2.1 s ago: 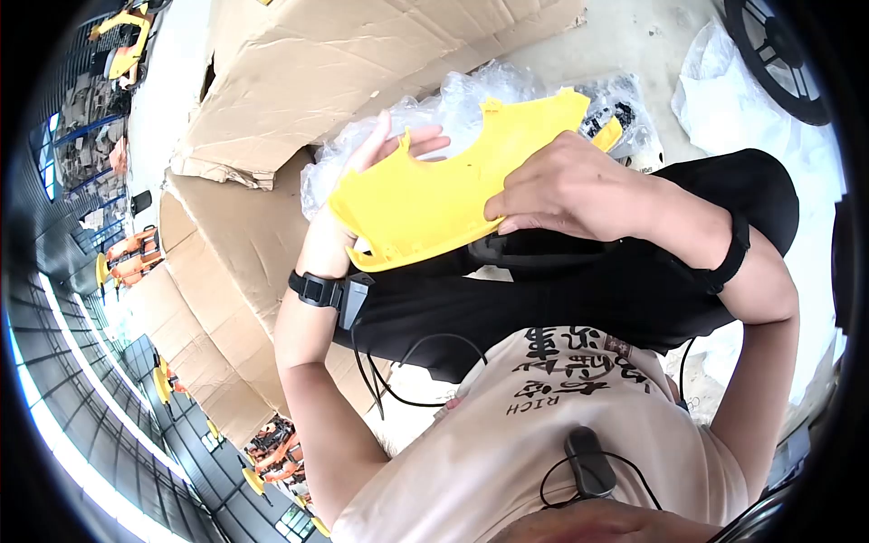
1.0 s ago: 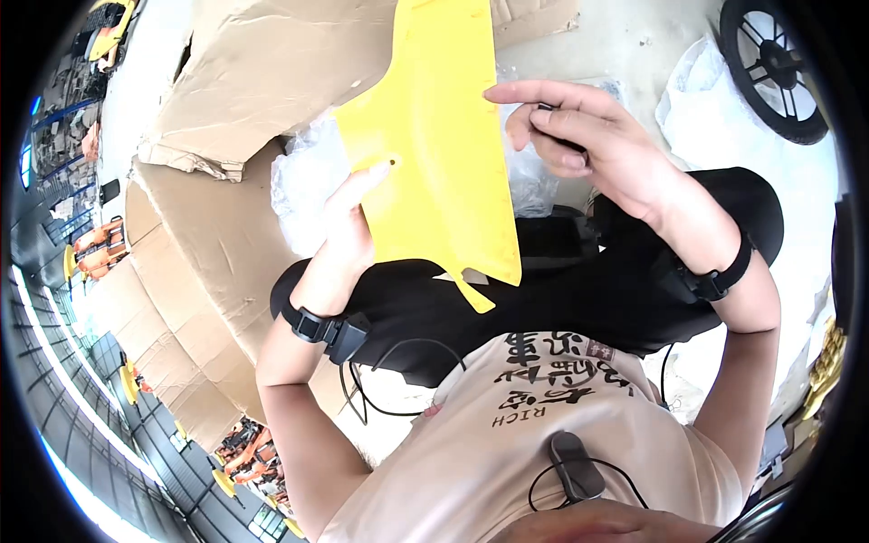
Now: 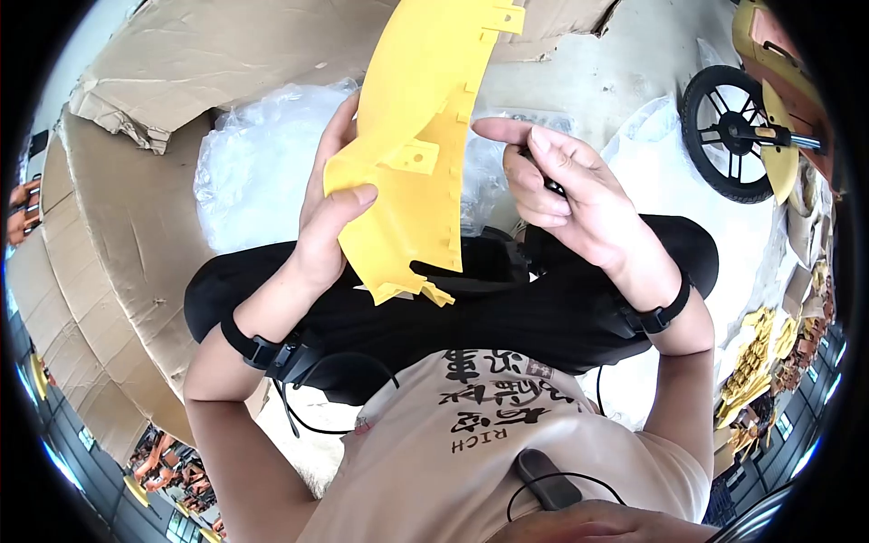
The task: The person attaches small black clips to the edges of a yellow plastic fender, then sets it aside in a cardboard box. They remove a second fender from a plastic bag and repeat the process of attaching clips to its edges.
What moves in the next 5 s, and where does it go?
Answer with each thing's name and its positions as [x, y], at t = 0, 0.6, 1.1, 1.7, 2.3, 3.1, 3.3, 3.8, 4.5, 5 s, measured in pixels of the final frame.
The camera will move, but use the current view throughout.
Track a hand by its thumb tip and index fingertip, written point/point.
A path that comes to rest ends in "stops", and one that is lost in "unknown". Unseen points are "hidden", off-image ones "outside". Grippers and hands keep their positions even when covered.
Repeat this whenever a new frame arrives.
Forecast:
yellow plastic fender: [414, 143] [430, 134] [434, 130] [438, 130] [435, 135] [454, 150] [470, 159] [477, 188] [427, 156] [414, 149]
small black clip: hidden [562, 111] [584, 106] [576, 95] [578, 97] [579, 111] [566, 123] [587, 115] [517, 42] [516, 36]
left hand: [372, 183]/[367, 102] [395, 185]/[358, 89] [395, 191]/[368, 92] [396, 193]/[364, 91] [396, 193]/[368, 97] [386, 223]/[411, 115] [386, 220]/[415, 119] [398, 240]/[425, 139] [380, 197]/[391, 106] [378, 189]/[381, 93]
right hand: [539, 124]/[484, 125] [586, 109]/[528, 90] [613, 105]/[559, 81] [599, 110]/[565, 93] [598, 112]/[568, 101] [600, 127]/[575, 121] [583, 126]/[564, 123] [609, 115]/[560, 127] [546, 134]/[503, 101] [542, 122]/[503, 145]

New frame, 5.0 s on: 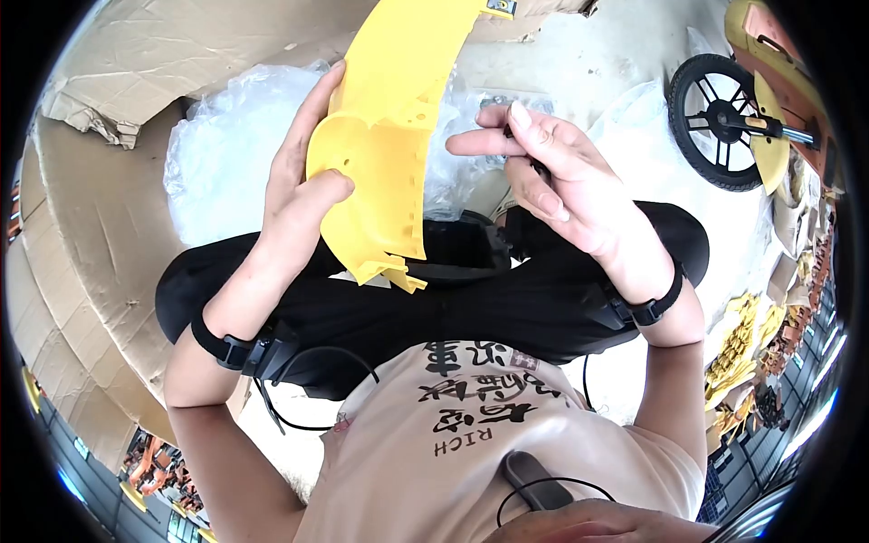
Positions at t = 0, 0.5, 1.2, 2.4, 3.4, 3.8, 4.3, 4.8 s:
yellow plastic fender: [384, 129] [382, 126] [401, 120] [419, 122] [390, 150] [384, 150] [387, 153] [423, 182]
small black clip: [509, 132] [514, 147] [479, 179] [473, 170] [397, 87] [406, 85] [398, 75] [445, 107]
small black clip: hidden hidden hidden hidden [489, 175] [471, 160] [466, 164] [444, 192]
left hand: [344, 174]/[349, 70] [346, 173]/[335, 64] [348, 183]/[344, 68] [358, 177]/[390, 76] [360, 173]/[365, 111] [351, 166]/[353, 94] [351, 168]/[363, 109] [409, 182]/[409, 139]
right hand: [528, 98]/[484, 124] [535, 115]/[485, 144] [506, 176]/[473, 182] [500, 165]/[475, 180] [509, 124]/[459, 140] [493, 146]/[456, 141] [490, 155]/[447, 143] [457, 176]/[438, 175]

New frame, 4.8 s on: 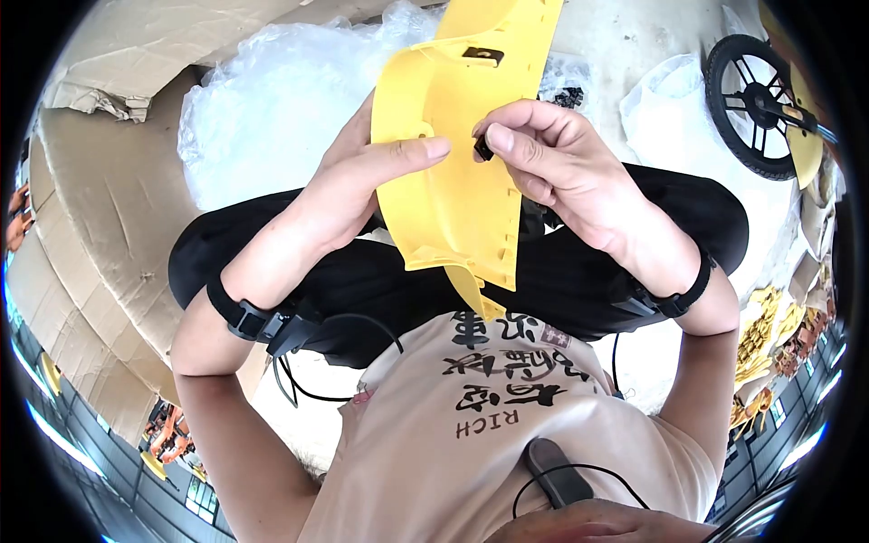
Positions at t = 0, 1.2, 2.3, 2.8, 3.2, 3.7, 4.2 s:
yellow plastic fender: [459, 136] [457, 173] [430, 138] [427, 117] [424, 121] [446, 145] [440, 147]
small black clip: [483, 54] [478, 55] hidden [416, 33] [416, 34] [441, 41] [452, 25]
small black clip: [483, 147] [451, 155] [410, 116] [411, 99] [407, 105] [433, 126] [426, 103]
small black clip: hidden hidden [462, 181] [450, 193] [442, 191] [441, 214] [462, 223]
left hand: [444, 134]/[442, 90] [433, 157]/[447, 115] [399, 113]/[421, 115] [393, 109]/[427, 105] [388, 110]/[424, 109] [407, 123]/[441, 134] [404, 123]/[429, 104]
right hand: [498, 129]/[476, 129] [482, 147]/[483, 131] [486, 180]/[470, 165] [484, 200]/[467, 180] [467, 193]/[455, 178] [460, 221]/[434, 199] [486, 116]/[472, 94]

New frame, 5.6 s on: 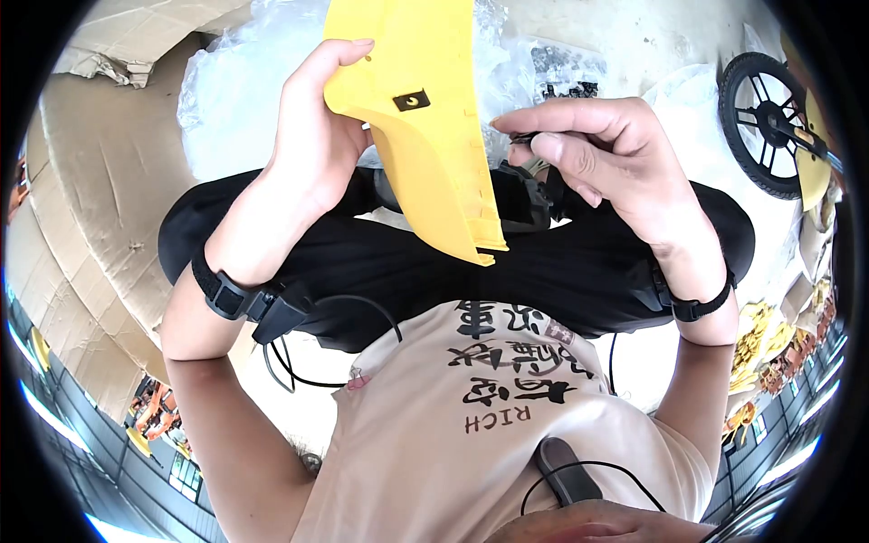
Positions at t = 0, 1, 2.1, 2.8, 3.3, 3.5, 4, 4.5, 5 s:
yellow plastic fender: [418, 88] [417, 99] [408, 97] [396, 106] [29, 287] [56, 253] [72, 170] hidden hidden
small black clip: [410, 100] [407, 92] [401, 89] [379, 120] hidden hidden hidden hidden hidden
small black clip: [523, 138] [523, 188] [467, 196] [492, 227] hidden hidden hidden hidden hidden
left hand: [361, 37]/[393, 42] [350, 66]/[386, 66] [347, 55]/[369, 52] [291, 110]/[344, 83] [43, 367]/[29, 318] [59, 306]/[57, 269] [34, 236]/[48, 224] unknown
right hand: [540, 140]/[510, 122] [537, 182]/[537, 188] [480, 191]/[486, 193] [504, 206]/[463, 156] [571, 72]/[534, 31] [569, 63]/[537, 35] [557, 62]/[526, 49] [575, 57]/[533, 40] [587, 40]/[549, 31]

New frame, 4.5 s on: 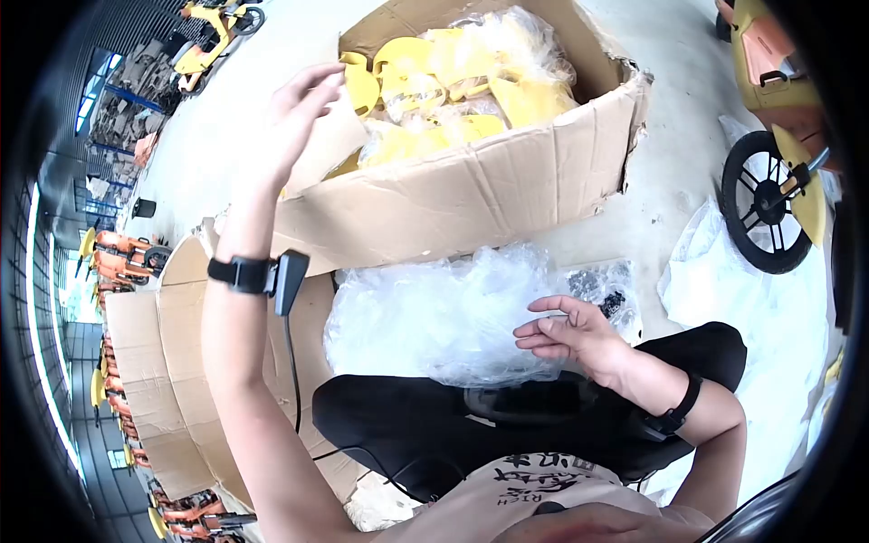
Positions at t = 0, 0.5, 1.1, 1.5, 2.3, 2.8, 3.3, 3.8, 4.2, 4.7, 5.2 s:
yellow plastic fender: [530, 103] [530, 103] [541, 66] outside [381, 290] [420, 398] [399, 331] [493, 302] [493, 352] [493, 352] [530, 292]
clear plastic bag: [527, 81] [544, 89] [547, 45] hidden [385, 426] [401, 427] [379, 366] [506, 295] [533, 285] [466, 262] [359, 290]
left hand: [333, 79]/[339, 69] [526, 66]/[536, 44] outside unknown
right hand: [545, 319]/[528, 313] [548, 308]/[533, 308] [558, 306]/[543, 306] [577, 287]/[568, 292] [586, 250]/[543, 248] [539, 304]/[567, 232] [545, 272]/[545, 271] [581, 265]/[560, 264] [540, 326]/[478, 292] [449, 251]/[431, 248] [554, 254]/[577, 246]

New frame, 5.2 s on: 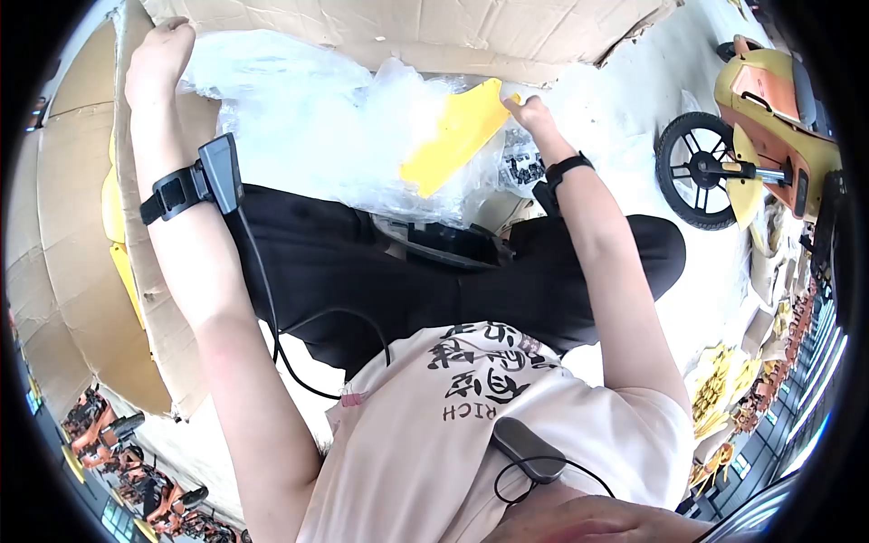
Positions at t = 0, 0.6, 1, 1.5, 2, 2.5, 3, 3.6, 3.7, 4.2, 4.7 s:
yellow plastic fender: [458, 133] [479, 115] [503, 107] [458, 121] [457, 93] [465, 102] [468, 107] [473, 109] [472, 110] [473, 112] [474, 136]
small black clip: hidden hidden hidden [573, 81] [575, 83] [590, 77] [596, 79] [593, 84] [593, 87] [589, 84] [601, 77]
left hand: [183, 33]/[178, 18] [423, 128]/[421, 116] [428, 38]/[438, 44] [428, 105]/[450, 65] [458, 112]/[441, 40] [450, 132]/[455, 44] [458, 136]/[461, 47] [458, 142]/[466, 45] [454, 141]/[468, 45] [447, 137]/[470, 46] [482, 148]/[482, 65]
right hand: [501, 99]/[522, 103] [523, 83]/[529, 71] [595, 76]/[592, 73] [588, 73]/[565, 52] [591, 83]/[569, 68] [602, 83]/[585, 69] [606, 86]/[595, 67] [606, 89]/[593, 72] [604, 88]/[594, 70] [599, 89]/[598, 64] [621, 78]/[601, 65]

